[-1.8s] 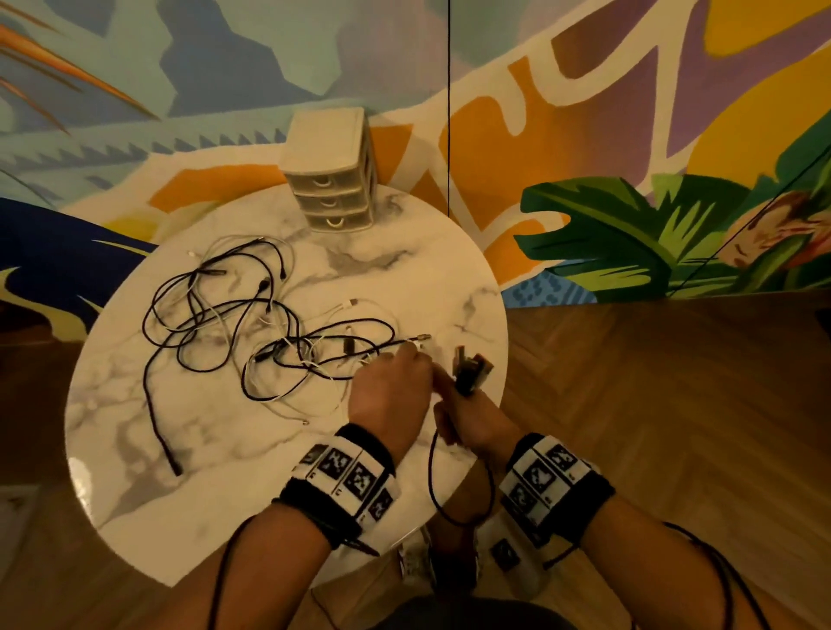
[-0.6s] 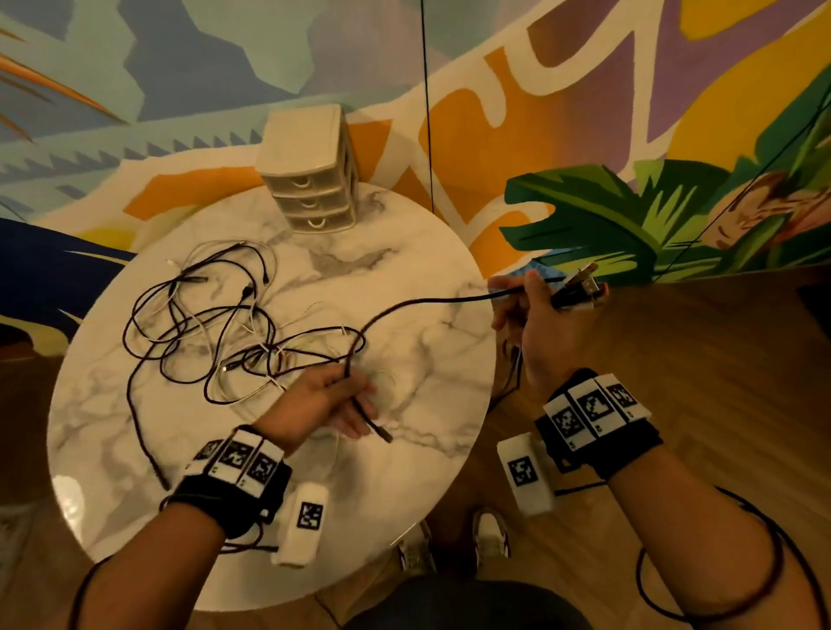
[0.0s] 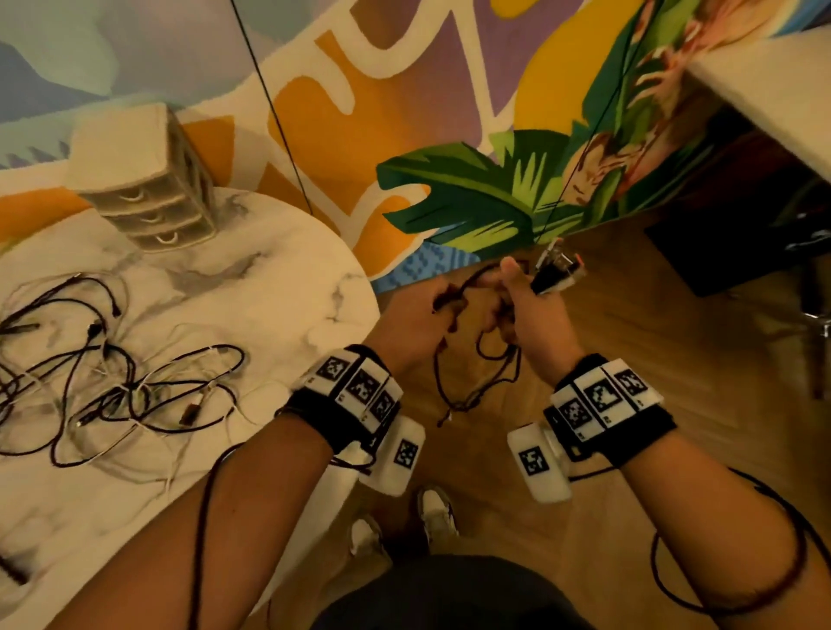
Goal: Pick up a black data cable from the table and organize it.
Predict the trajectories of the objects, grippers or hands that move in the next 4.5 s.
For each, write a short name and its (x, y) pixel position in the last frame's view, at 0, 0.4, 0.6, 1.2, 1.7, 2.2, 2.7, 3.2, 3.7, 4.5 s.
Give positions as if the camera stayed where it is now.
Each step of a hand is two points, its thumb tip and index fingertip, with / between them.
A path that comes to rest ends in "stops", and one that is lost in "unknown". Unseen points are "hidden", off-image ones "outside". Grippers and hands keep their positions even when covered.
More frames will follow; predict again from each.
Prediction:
bundle of black and white data cables: (545, 281) (588, 293) (566, 286) (544, 216) (515, 185) (507, 221) (492, 277) (459, 310) (430, 339) (305, 383)
black data cable: (448, 357) (479, 435) hidden hidden hidden hidden hidden hidden hidden hidden
white data cable: (175, 448) (175, 448) (175, 448) (175, 448) (175, 448) (175, 448) (175, 448) (175, 448) (175, 448) (177, 414)
left hand: (459, 299)/(467, 300) (459, 409)/(455, 374) (555, 336)/(563, 310) (559, 203)/(528, 233) (530, 156)/(491, 176) (502, 244)/(495, 270) (479, 323)/(480, 303) (475, 305)/(463, 311) (384, 318)/(384, 323) (261, 429)/(259, 440)
right hand: (512, 258)/(477, 285) (554, 268)/(508, 294) (530, 264)/(497, 289) (488, 355)/(505, 376) (481, 378)/(485, 399) (463, 313)/(445, 296) (452, 275)/(421, 292) unknown

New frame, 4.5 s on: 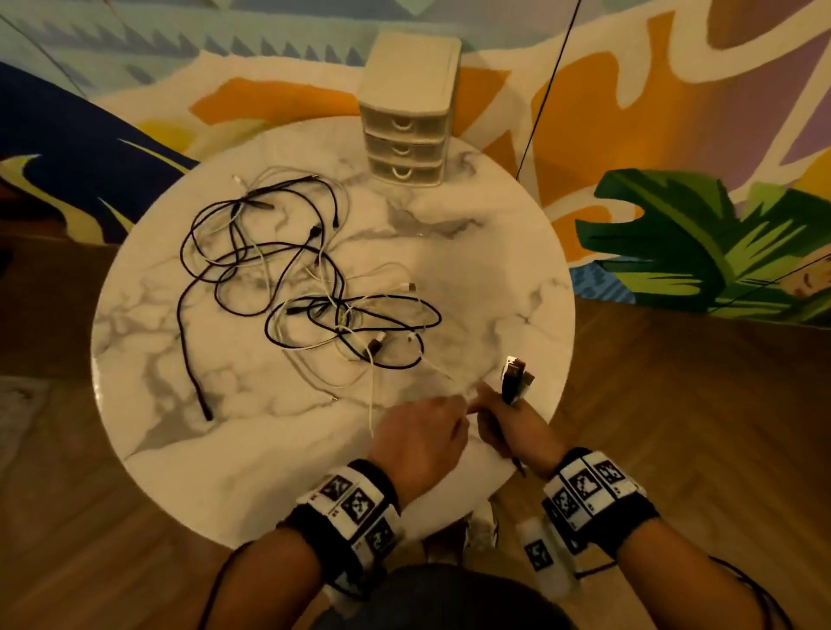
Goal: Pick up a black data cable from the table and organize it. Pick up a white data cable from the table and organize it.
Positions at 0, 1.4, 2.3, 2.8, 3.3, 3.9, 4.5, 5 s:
bundle of black and white data cables: (513, 384) (594, 311) (577, 315) (610, 256) (521, 219) (593, 267) (557, 296) (578, 307)
white data cable: (435, 374) (458, 260) (469, 229) (460, 188) (440, 273) (490, 243) (519, 305) (539, 369)
tangle of black and white cables: (292, 279) (292, 279) (345, 239) (333, 252) (284, 256) stops
left hand: (467, 412)/(456, 419) (358, 201)/(359, 213) (322, 88)/(309, 97) (367, 100)/(343, 128) (388, 310)/(385, 328) (384, 214)/(376, 262) (479, 265)/(478, 270) (571, 276)/(582, 272)
right hand: (479, 379)/(462, 419) (539, 301)/(549, 342) (570, 294)/(547, 301) (587, 241)/(559, 245) (491, 215)/(490, 242) (576, 264)/(566, 278) (521, 287)/(534, 312) (529, 303)/(542, 343)

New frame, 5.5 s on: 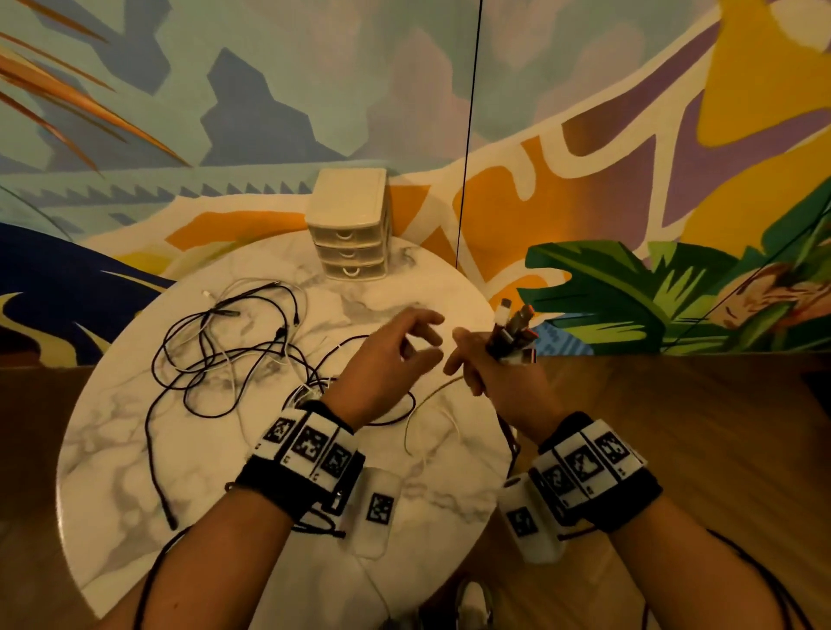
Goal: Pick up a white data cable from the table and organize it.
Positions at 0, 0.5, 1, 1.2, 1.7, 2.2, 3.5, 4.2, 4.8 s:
bundle of black and white data cables: (504, 340) (598, 345) (600, 392) (631, 396) (573, 352) (613, 417) (703, 313) (578, 277) (587, 399)
white data cable: (422, 403) (466, 400) (526, 419) (526, 407) (523, 348) (589, 358) hidden (606, 441) (563, 499)
left hand: (444, 350)/(445, 318) (371, 484)/(374, 460) (278, 359)/(275, 371) (316, 314)/(316, 329) (500, 334)/(487, 344) (545, 286)/(550, 292) (689, 331)/(705, 355) (658, 266)/(621, 269) (618, 418)/(576, 440)
right hand: (456, 324)/(446, 365) (563, 329)/(539, 355) (563, 399)/(575, 411) (600, 393)/(604, 413) (550, 346)/(549, 375) (599, 415)/(593, 447) (668, 321)/(629, 315) (632, 489)/(635, 513) (585, 417)/(579, 411)

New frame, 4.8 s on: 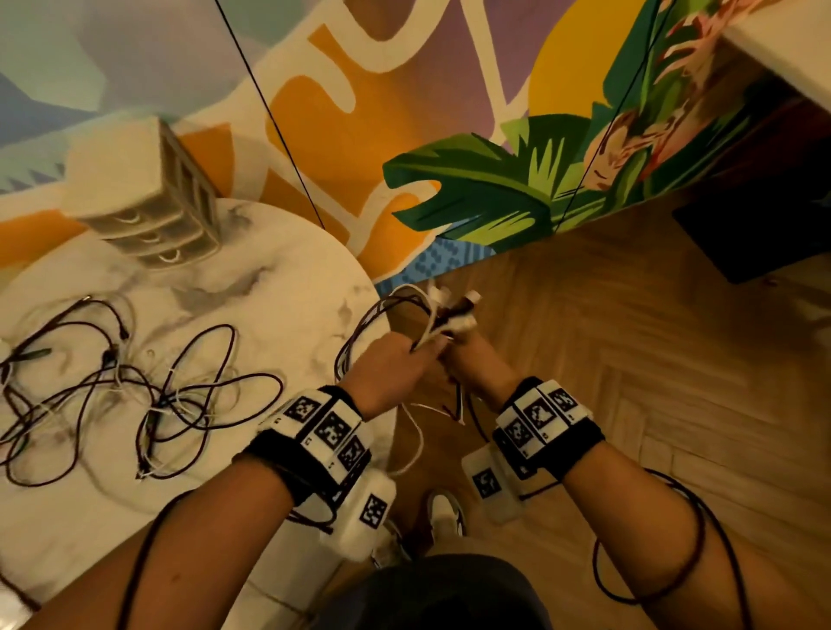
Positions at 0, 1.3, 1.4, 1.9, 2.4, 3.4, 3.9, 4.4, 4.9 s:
bundle of black and white data cables: (422, 325) (352, 288) (349, 280) (413, 295) (374, 295) (458, 325) (425, 462) (406, 386) (380, 426)
white data cable: (418, 435) (438, 354) (449, 380) (432, 333) (491, 412) hidden hidden hidden hidden
white data cable: (196, 558) (196, 558) (196, 558) (196, 558) (196, 558) (196, 558) (196, 558) (191, 540) (186, 524)
left hand: (451, 335)/(413, 374) (362, 281)/(361, 302) (358, 272)/(358, 294) (424, 298)/(426, 318) (356, 237)/(363, 283) (439, 377)/(448, 364) (444, 333)/(430, 344) (303, 454)/(309, 444) (296, 553)/(292, 536)
right hand: (431, 342)/(421, 338) (492, 356)/(513, 409) (483, 417)/(505, 443) (451, 373)/(461, 359) (519, 367)/(513, 375) (409, 315)/(374, 348) (389, 370)/(386, 375) (367, 381)/(342, 415) (350, 432)/(350, 484)

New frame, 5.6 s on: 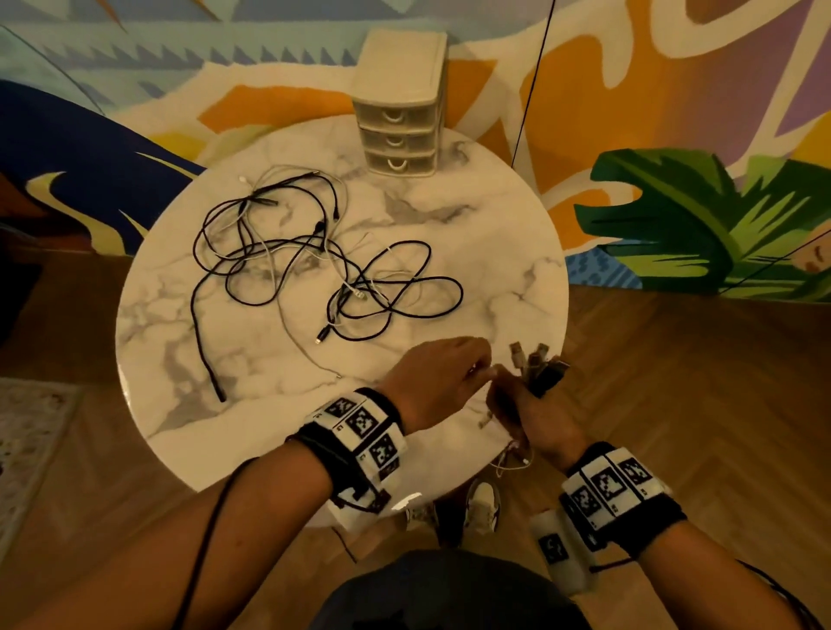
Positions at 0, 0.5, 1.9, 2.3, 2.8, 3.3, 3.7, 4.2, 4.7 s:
bundle of black and white data cables: (536, 377) (622, 347) (612, 304) (615, 295) (664, 278) (536, 305) (664, 281) (557, 266) (649, 241)
white data cable: (377, 364) (469, 297) (543, 348) (523, 336) (460, 342) (398, 285) (491, 291) (471, 255) (488, 252)
tangle of black and white cables: (305, 260) (293, 234) (298, 206) (298, 206) (298, 206) (298, 206) (298, 206) (298, 206) (298, 229)
left hand: (496, 369)/(481, 369) (302, 240)/(292, 254) (563, 252)/(559, 264) (527, 333)/(524, 297) (397, 380)/(404, 335) (467, 323)/(455, 337) (341, 310)/(340, 320) (463, 213)/(440, 233) (329, 264)/(330, 280)
right hand: (497, 363)/(494, 404) (589, 320)/(588, 353) (559, 285)/(562, 309) (575, 268)/(572, 322) (626, 246)/(621, 295) (502, 296)/(498, 353) (633, 261)/(591, 272) (516, 243)/(475, 279) (613, 214)/(553, 234)

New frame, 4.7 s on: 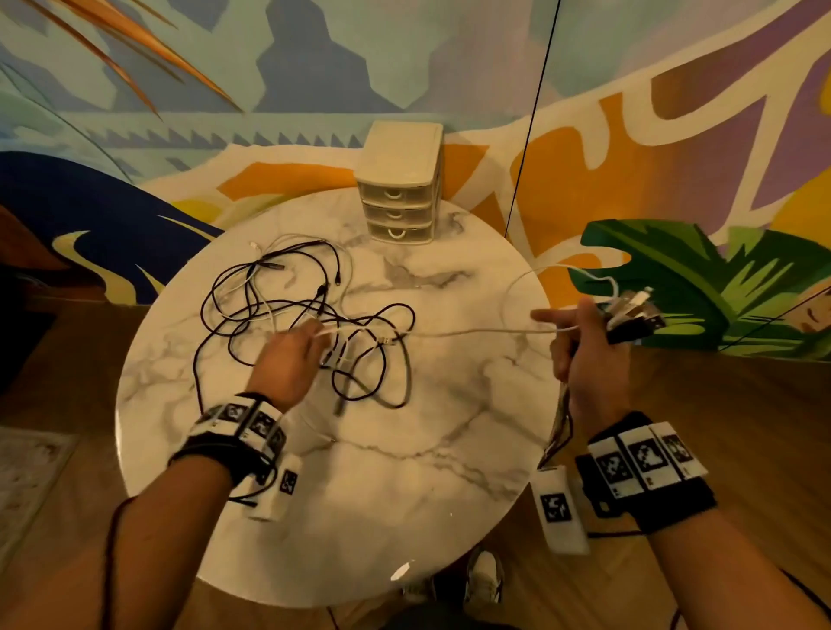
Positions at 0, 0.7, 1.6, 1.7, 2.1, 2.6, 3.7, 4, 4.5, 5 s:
bundle of black and white data cables: (623, 325) (506, 346) (580, 345) (519, 347) (509, 332) (634, 291) (474, 301) (577, 275) (611, 294) (762, 362)
white data cable: (474, 331) hidden (423, 286) (460, 359) (449, 348) (462, 353) (408, 328) (445, 311) (470, 290) (625, 417)
tangle of black and white cables: (296, 312) (298, 309) (298, 309) (298, 309) (298, 309) (343, 328) (358, 339) (328, 345) stops
left hand: (325, 336)/(327, 348) (465, 348)/(450, 355) (408, 312)/(408, 325) (436, 336)/(433, 343) (415, 335)/(407, 340) (326, 328)/(336, 341) (362, 337)/(352, 344) (312, 358)/(306, 363) (374, 409)/(361, 409) (667, 330)/(645, 346)
right hand: (589, 298)/(535, 314) (467, 332)/(454, 367) (548, 313)/(492, 328) (481, 327)/(451, 347) (482, 320)/(464, 355) (613, 261)/(560, 294) (444, 294)/(422, 324) (535, 263)/(502, 291) (577, 280)/(530, 306) (713, 327)/(670, 364)

